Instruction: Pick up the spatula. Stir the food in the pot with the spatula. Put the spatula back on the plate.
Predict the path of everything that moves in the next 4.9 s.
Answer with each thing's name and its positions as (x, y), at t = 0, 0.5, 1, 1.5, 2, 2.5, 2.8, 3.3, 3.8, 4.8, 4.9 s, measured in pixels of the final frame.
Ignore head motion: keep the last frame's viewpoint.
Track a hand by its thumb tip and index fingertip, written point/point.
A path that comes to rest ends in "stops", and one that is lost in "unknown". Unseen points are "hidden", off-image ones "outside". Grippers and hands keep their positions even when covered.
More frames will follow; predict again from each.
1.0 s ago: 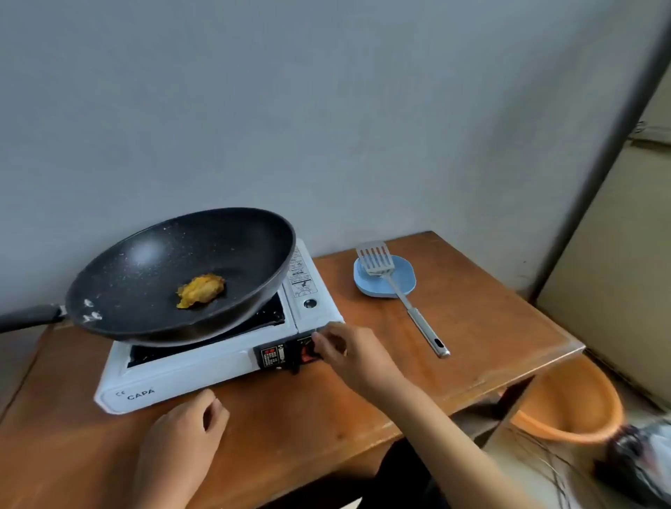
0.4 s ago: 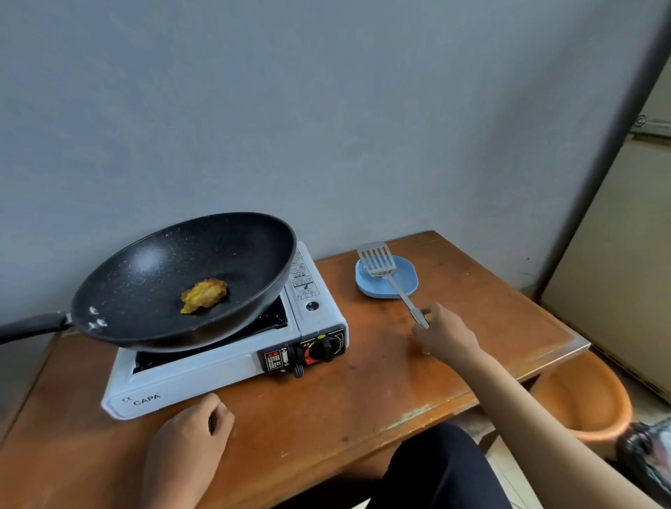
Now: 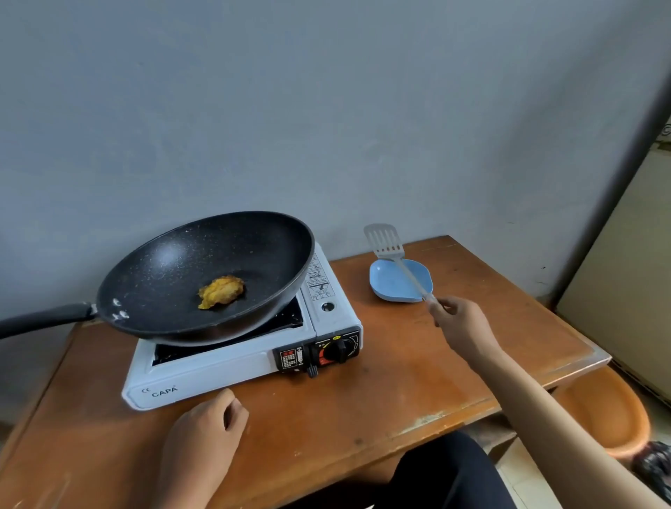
slotted metal spatula: (409, 274) (304, 224) (289, 250) (259, 269) (253, 269) (220, 261) (224, 265) (264, 270) (263, 278) (394, 243) (407, 263)
golden fried food piece: (221, 292) (221, 292) (221, 292) (193, 297) (183, 284) (183, 291) (227, 291) (231, 296) (225, 307) stops
right hand: (428, 297)/(426, 312) (353, 235)/(358, 254) (339, 223)/(337, 226) (309, 240)/(307, 245) (316, 251)/(306, 256) (283, 245)/(275, 251) (276, 250)/(273, 256) (314, 251)/(312, 254) (311, 258)/(313, 263) (437, 261)/(433, 261) (441, 281)/(439, 282)

